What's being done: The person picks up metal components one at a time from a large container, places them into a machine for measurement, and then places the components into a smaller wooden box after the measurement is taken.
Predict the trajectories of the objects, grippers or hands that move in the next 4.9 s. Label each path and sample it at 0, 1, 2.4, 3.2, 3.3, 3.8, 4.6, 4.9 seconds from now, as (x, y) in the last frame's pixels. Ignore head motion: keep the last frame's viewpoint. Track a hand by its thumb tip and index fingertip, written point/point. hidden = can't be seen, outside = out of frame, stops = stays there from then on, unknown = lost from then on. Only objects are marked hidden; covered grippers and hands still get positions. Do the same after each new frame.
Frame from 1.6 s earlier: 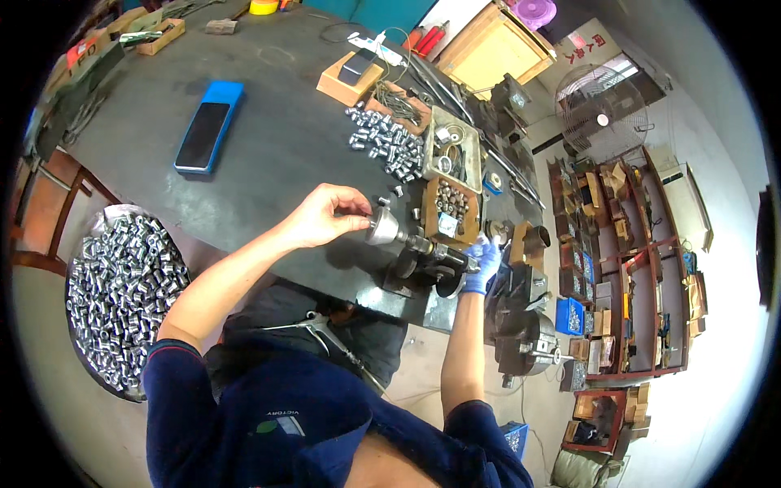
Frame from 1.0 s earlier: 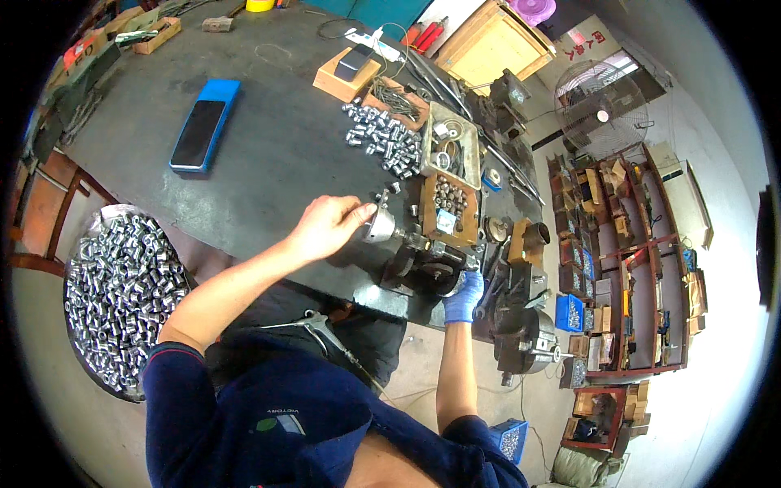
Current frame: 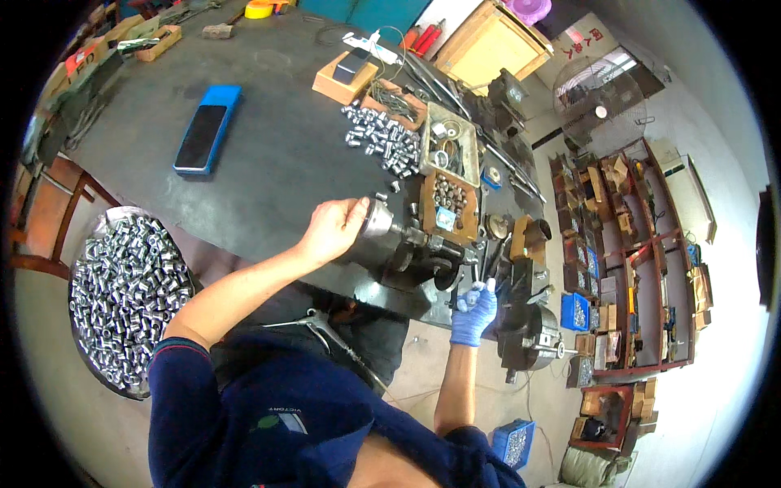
machine crank handle: (478, 293) (493, 292) (464, 281) (462, 287) (464, 287) (467, 285) (502, 285) (500, 237)
small metal fitting: hidden hidden hidden (383, 197) (376, 195) (346, 211) (363, 216) (363, 217)
left hand: (367, 201)/(357, 219) (367, 200)/(353, 221) (136, 243)/(132, 259) (378, 201)/(382, 196) (374, 202)/(376, 196) (346, 212)/(351, 202) (360, 221)/(365, 210) (358, 223)/(365, 212)
right hand: (496, 281)/(480, 286) (516, 286)/(497, 288) (484, 274)/(471, 276) (480, 282)/(468, 281) (481, 282)/(469, 282) (482, 279)/(472, 277) (524, 277)/(503, 279) (518, 229)/(503, 233)

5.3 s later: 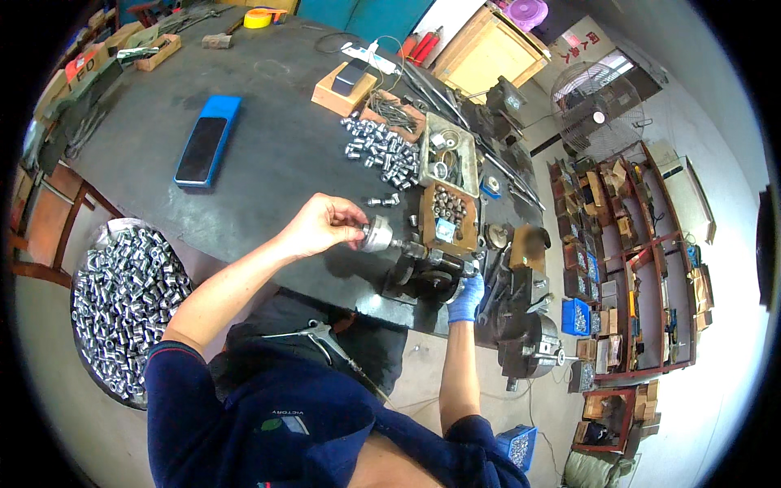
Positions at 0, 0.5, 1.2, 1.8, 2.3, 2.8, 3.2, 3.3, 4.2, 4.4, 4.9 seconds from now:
machine crank handle: (470, 274) (512, 276) (509, 284) (468, 284) (466, 300) (468, 299) (473, 294) (473, 296) (494, 253) (474, 269) (502, 250)
small metal fitting: (364, 231) (362, 231) (188, 242) hidden hidden hidden hidden hidden hidden hidden hidden
small metal fitting: (373, 203) (373, 203) (373, 203) (373, 203) (373, 203) (383, 202) (345, 218) (358, 229) (367, 231) stops
left hand: (362, 235)/(366, 226) (364, 220)/(352, 240) (189, 250)/(186, 244) (254, 219)/(252, 208) (359, 209)/(356, 204) (379, 214)/(379, 204) (343, 212)/(347, 212) (352, 224)/(357, 224) (362, 239)/(366, 223) (363, 235)/(368, 223) (370, 220)/(359, 237)
right hand: (476, 262)/(463, 257) (530, 272)/(513, 273) (534, 280)/(517, 280) (482, 277)/(471, 280) (481, 294)/(471, 294) (484, 293)/(471, 294) (490, 287)/(475, 288) (490, 287)/(475, 288) (511, 248)/(495, 249) (481, 256)/(469, 256) (518, 244)/(505, 248)

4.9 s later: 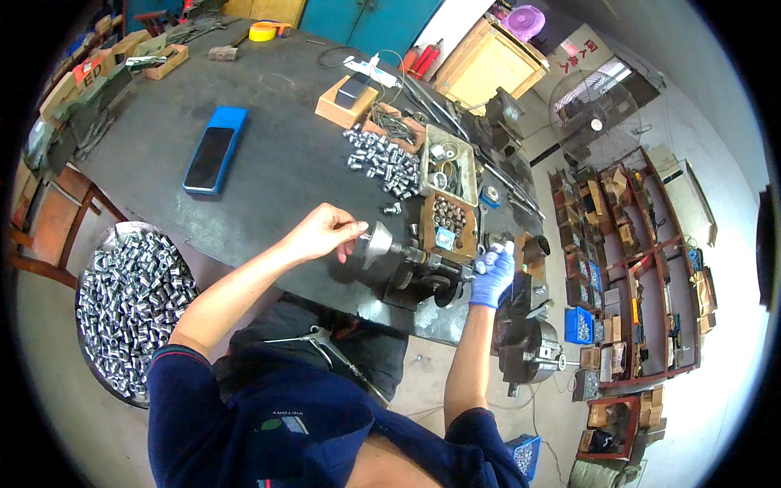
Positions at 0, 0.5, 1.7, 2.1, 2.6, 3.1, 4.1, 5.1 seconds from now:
machine crank handle: (497, 254) (472, 276) (462, 300) (463, 302) (465, 303) (491, 300) (483, 252) (502, 286)
small metal fitting: (389, 210) hidden (391, 205) (381, 206) (361, 236) (360, 236) (364, 235) hidden
left hand: (366, 227)/(357, 243) (363, 226)/(350, 242) (389, 214)/(385, 206) (380, 214)/(376, 206) (357, 237)/(362, 229) (361, 242)/(366, 231) (359, 236)/(362, 229) (153, 277)/(149, 276)
right hand: (512, 248)/(500, 252) (482, 265)/(473, 268) (477, 295)/(464, 297) (479, 297)/(465, 298) (483, 296)/(468, 298) (513, 293)/(493, 297) (495, 241)/(485, 247) (518, 286)/(503, 284)

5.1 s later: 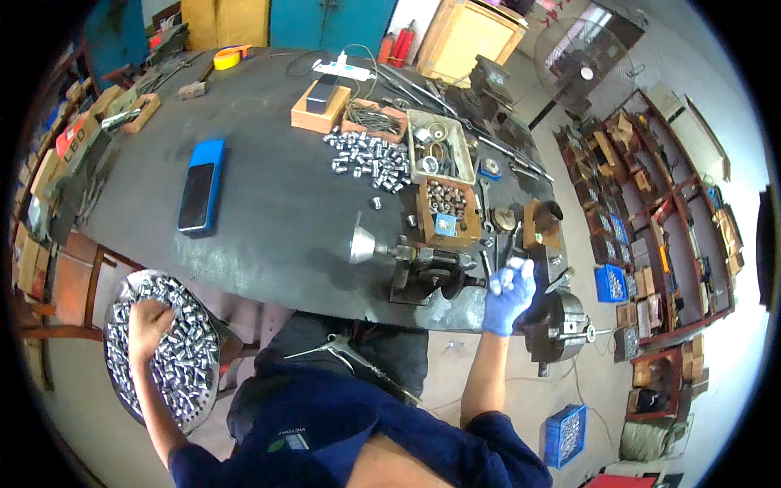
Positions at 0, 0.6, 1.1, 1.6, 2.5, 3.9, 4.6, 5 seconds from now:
machine crank handle: (514, 268) (476, 279) (478, 289) (483, 287) (512, 244) (500, 226) (513, 243) (481, 231)
small metal fitting: (377, 203) (377, 203) (353, 219) (351, 243) stops
left hand: (169, 315)/(165, 315) (369, 199)/(358, 199) (360, 228)/(359, 224) (348, 244)/(352, 237) (349, 237)/(351, 243) (352, 241)/(356, 241) (351, 234)/(348, 249) (358, 233)/(350, 249)
right hand: (531, 266)/(514, 266) (490, 271)/(479, 276) (494, 280)/(479, 284) (500, 277)/(484, 282) (530, 235)/(516, 238) (512, 210)/(504, 219) (529, 231)/(516, 238) (485, 218)/(481, 228)

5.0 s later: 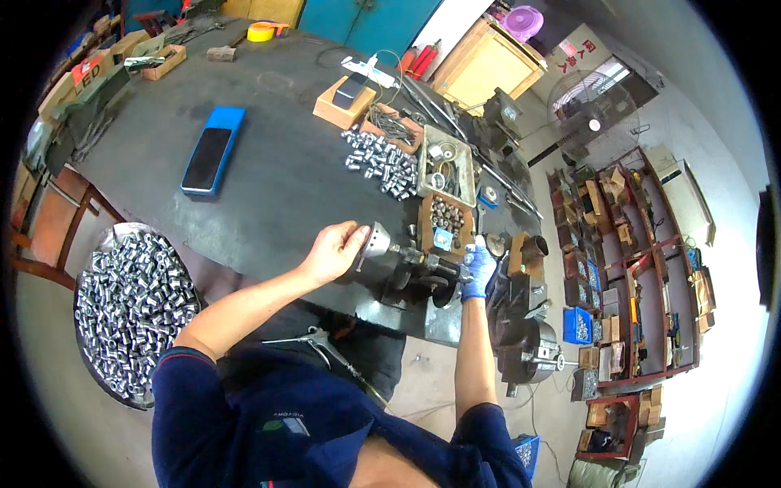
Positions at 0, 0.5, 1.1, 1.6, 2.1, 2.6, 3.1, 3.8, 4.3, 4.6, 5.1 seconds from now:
machine crank handle: (473, 251) (496, 293) (502, 273) (460, 295) (459, 302) (465, 308) (468, 303) (492, 257) (479, 252) (465, 293) (486, 309)
small metal fitting: (365, 237) (352, 240) (261, 231) hidden hidden hidden hidden hidden hidden hidden hidden
small metal fitting: (412, 229) (412, 229) (412, 229) (412, 229) (413, 226) (366, 221) (363, 236) stops
left hand: (368, 229)/(354, 244) (356, 226)/(346, 252) (252, 223)/(245, 243) (216, 226)/(212, 222) (410, 231)/(404, 224) (370, 229)/(369, 224) (357, 239)/(362, 231) (361, 232)/(364, 229) (361, 232)/(354, 236) stops
right hand: (479, 239)/(473, 249) (512, 290)/(498, 292) (511, 271)/(504, 270) (473, 291)/(464, 292) (474, 302)/(463, 299) (483, 303)/(469, 301) (485, 294)/(471, 297) (509, 248)/(493, 253) (492, 242)/(479, 249) (477, 286)/(468, 287) (503, 303)/(486, 305)

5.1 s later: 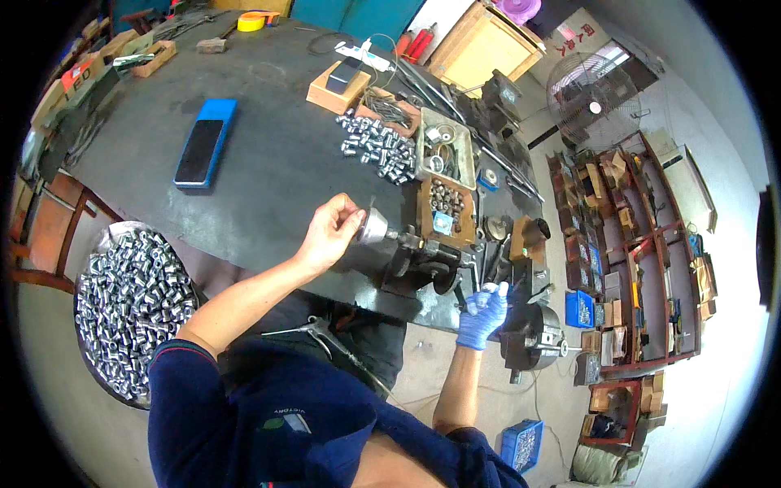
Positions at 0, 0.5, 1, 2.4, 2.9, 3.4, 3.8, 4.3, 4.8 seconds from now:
machine crank handle: (489, 293) (480, 291) (494, 236) (466, 293) stops
bunch of metal fittings: (375, 145) (375, 145) (375, 145) (375, 145) (376, 148) (370, 153) (372, 162) (366, 183) (358, 197)
left hand: (364, 213)/(359, 221) (368, 209)/(359, 217) (362, 207)/(356, 215) (340, 150)/(334, 132) (370, 131)/(352, 115) (364, 164)/(359, 151) (389, 144)/(383, 127) (386, 183)/(385, 179) (351, 159)/(350, 150)
right hand: (507, 287)/(490, 289) (496, 284)/(482, 288) (506, 231)/(497, 235) (483, 291)/(469, 288) (484, 298)/(468, 294) (485, 295)/(470, 291) stops

